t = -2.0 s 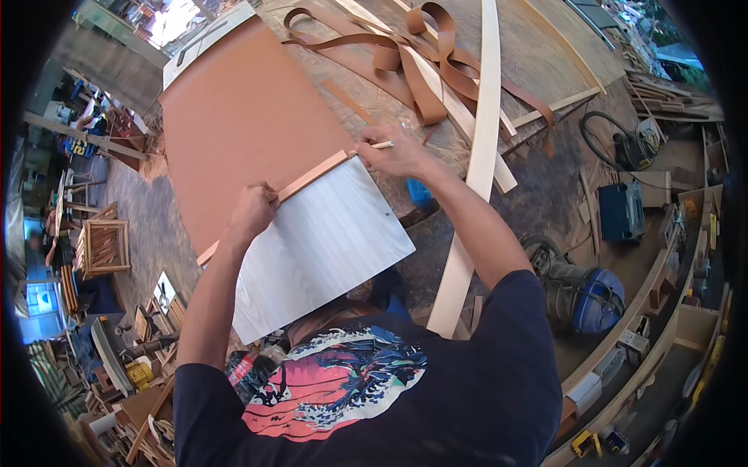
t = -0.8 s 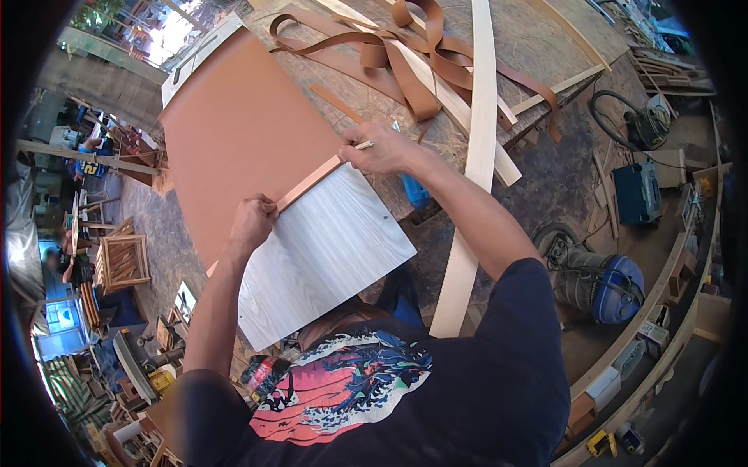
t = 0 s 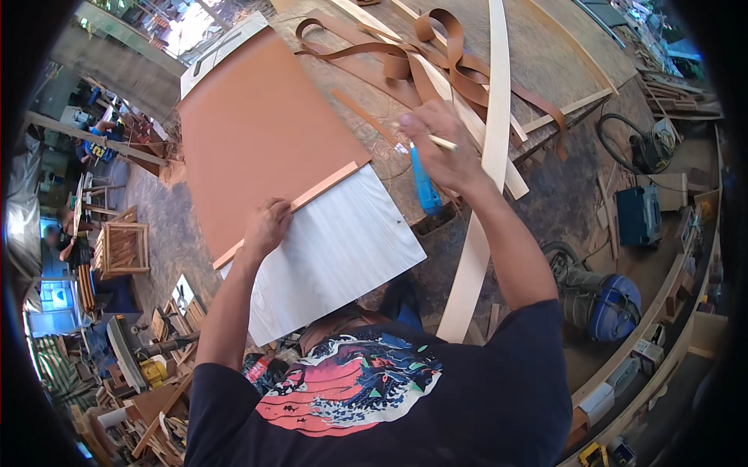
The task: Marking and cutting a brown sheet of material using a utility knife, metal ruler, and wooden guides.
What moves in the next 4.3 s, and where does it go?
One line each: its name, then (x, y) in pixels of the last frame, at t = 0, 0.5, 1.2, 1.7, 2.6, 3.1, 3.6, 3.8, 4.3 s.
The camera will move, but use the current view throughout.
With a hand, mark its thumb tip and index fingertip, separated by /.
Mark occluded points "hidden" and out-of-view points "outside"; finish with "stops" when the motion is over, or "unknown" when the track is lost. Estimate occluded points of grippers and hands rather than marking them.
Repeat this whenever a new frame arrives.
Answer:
brown leather-like sheet: (264, 138) (264, 138) (249, 139) (251, 132) (267, 152) (284, 143) (267, 147) stops
short thin wooden strip: (290, 208) (196, 249) (227, 277) (214, 259) (236, 294) (230, 312) (197, 316) (176, 291) (173, 212)
pencil: (435, 140) (376, 124) (374, 152) (377, 147) (401, 182) (398, 190) (202, 277) (168, 281) (174, 201)
left hand: (289, 214)/(289, 205) (196, 243)/(187, 237) (229, 275)/(224, 272) (217, 253)/(205, 244) (237, 289)/(232, 287) (235, 311)/(230, 305) (193, 312)/(191, 309) (180, 286)/(176, 280) (172, 215)/(166, 201)
right hand: (401, 123)/(404, 130) (382, 131)/(383, 119) (382, 152)/(375, 149) (385, 147)/(378, 144) (410, 181)/(401, 178) (411, 195)/(395, 180) (201, 277)/(197, 268) (164, 285)/(165, 274) (164, 202)/(177, 181)

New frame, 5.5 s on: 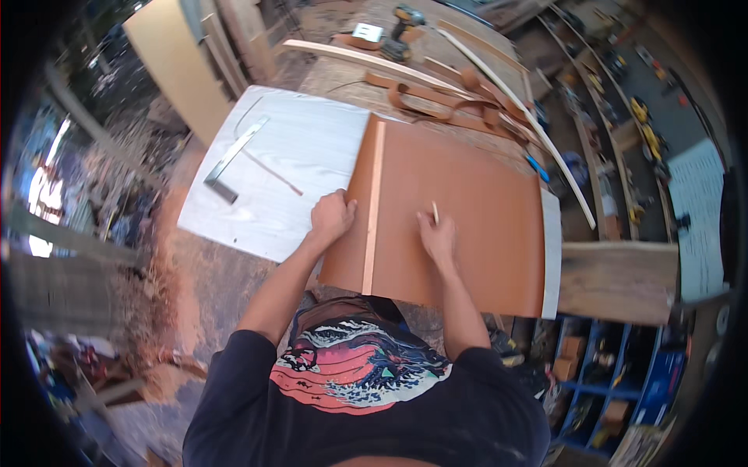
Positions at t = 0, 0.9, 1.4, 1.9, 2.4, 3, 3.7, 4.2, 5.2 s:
brown leather-like sheet: (450, 210) (443, 230) (450, 219) (448, 218) (448, 218) (448, 218) (441, 220) (438, 215) (447, 223)
short thin wooden strip: (374, 207) (374, 207) (374, 207) (369, 197) (361, 196) (364, 196) (340, 190) (340, 190) (351, 190)
pencil: (436, 214) (504, 328) (488, 306) (361, 226) (354, 214) (360, 219) (547, 293) stops
left hand: (355, 202)/(345, 196) (365, 151)/(357, 158) (346, 193)/(344, 178) (334, 236)/(336, 219) (329, 275)/(332, 248) (333, 274)/(337, 250) (330, 194)/(323, 198) (326, 192)/(321, 196) (341, 207)/(335, 189)
right hand: (421, 215)/(430, 218) (494, 313)/(493, 322) (469, 295)/(474, 300) (354, 233)/(372, 222) (344, 225)/(363, 218) (350, 231)/(369, 222) (536, 297)/(546, 298) stops

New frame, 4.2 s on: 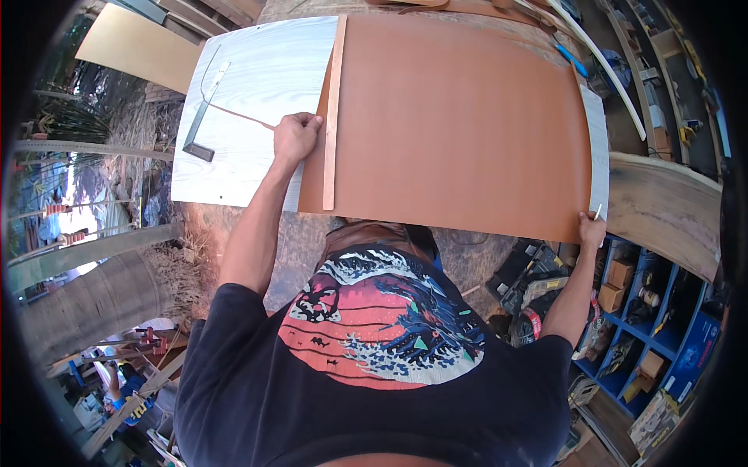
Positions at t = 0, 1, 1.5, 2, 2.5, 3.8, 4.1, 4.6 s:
brown leather-like sheet: (458, 120) (471, 130) (474, 135) (476, 138) (476, 140) (448, 120) stops
short thin wooden strip: (333, 111) (344, 109) (329, 110) (324, 111) (321, 109) (347, 110) (349, 112) (351, 118)
pencil: (597, 212) (596, 216) (595, 219) (594, 218) (591, 220) (355, 87) (359, 88) (363, 87)
left hand: (320, 118)/(317, 123) (337, 131)/(327, 113) (332, 142)/(324, 125) (325, 144)/(312, 127) (320, 145)/(308, 128) (349, 140)/(336, 127) (347, 207)/(335, 179) (345, 213)/(341, 190)
right hand: (582, 213)/(587, 215) (583, 215)/(587, 217) (577, 219)/(582, 220) (576, 218)/(579, 221) (574, 217)/(578, 221) (345, 105)/(364, 96) (348, 106)/(367, 98) (353, 107)/(372, 101)

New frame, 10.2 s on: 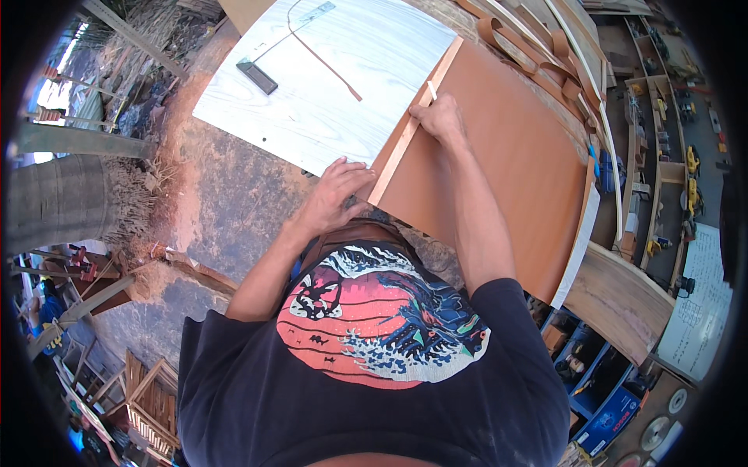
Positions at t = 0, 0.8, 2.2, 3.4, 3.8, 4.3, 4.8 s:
short thin wooden strip: (413, 123) (417, 123) (363, 121) (365, 127) (367, 127) (372, 126) (370, 113)
pencil: (432, 91) (434, 96) (462, 44) (464, 40) (471, 40) (488, 41) (535, 254)
left hand: (361, 208)/(374, 176) (370, 195)/(383, 173) (375, 109)/(407, 72) (386, 100)/(411, 71) (385, 103)/(414, 70) (404, 85)/(420, 69) (399, 85)/(410, 60)
right hand: (415, 110)/(432, 109) (417, 112)/(433, 112) (478, 29)/(454, 44) (467, 22)/(455, 40) (473, 21)/(461, 39) (493, 24)/(478, 40) (547, 253)/(532, 248)

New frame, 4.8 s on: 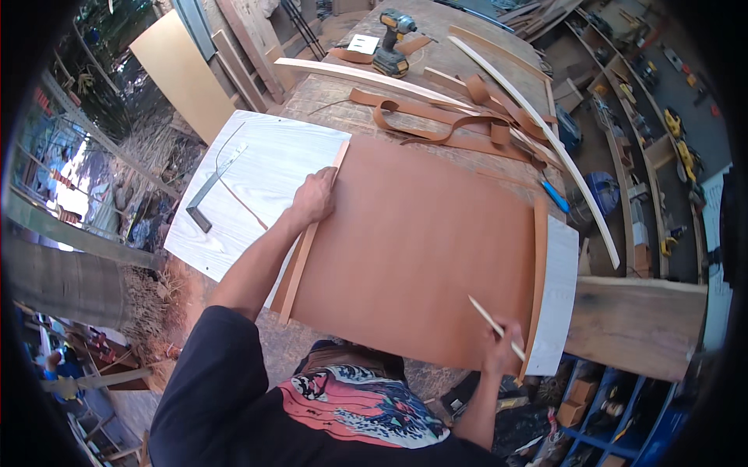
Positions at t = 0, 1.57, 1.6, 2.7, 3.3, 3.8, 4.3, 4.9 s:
brown leather-like sheet: (421, 248) (507, 289) (504, 286) (501, 281) (493, 274) (494, 257) (487, 262) (505, 268)
short thin wooden strip: (312, 228) (282, 214) stops
pencil: (497, 328) (607, 352) (609, 348) hidden hidden hidden hidden hidden
long pale wooden plank: (554, 138) (554, 138) (554, 138) (556, 160) (502, 223) (493, 227) (495, 228) (510, 249)
left hand: (326, 197)/(332, 170) (547, 334)/(539, 313) (548, 329)/(540, 309) (558, 290)/(543, 278) (551, 290)/(541, 277) (543, 294)/(536, 286) (532, 310)/(533, 301) (548, 322)/(547, 310)
right hand: (510, 323)/(493, 322) (601, 352)/(606, 348) (603, 347)/(608, 342) (606, 220)/(608, 198) (591, 281)/(592, 261) (581, 268)/(577, 249) (584, 266)/(580, 248) (590, 274)/(585, 254)

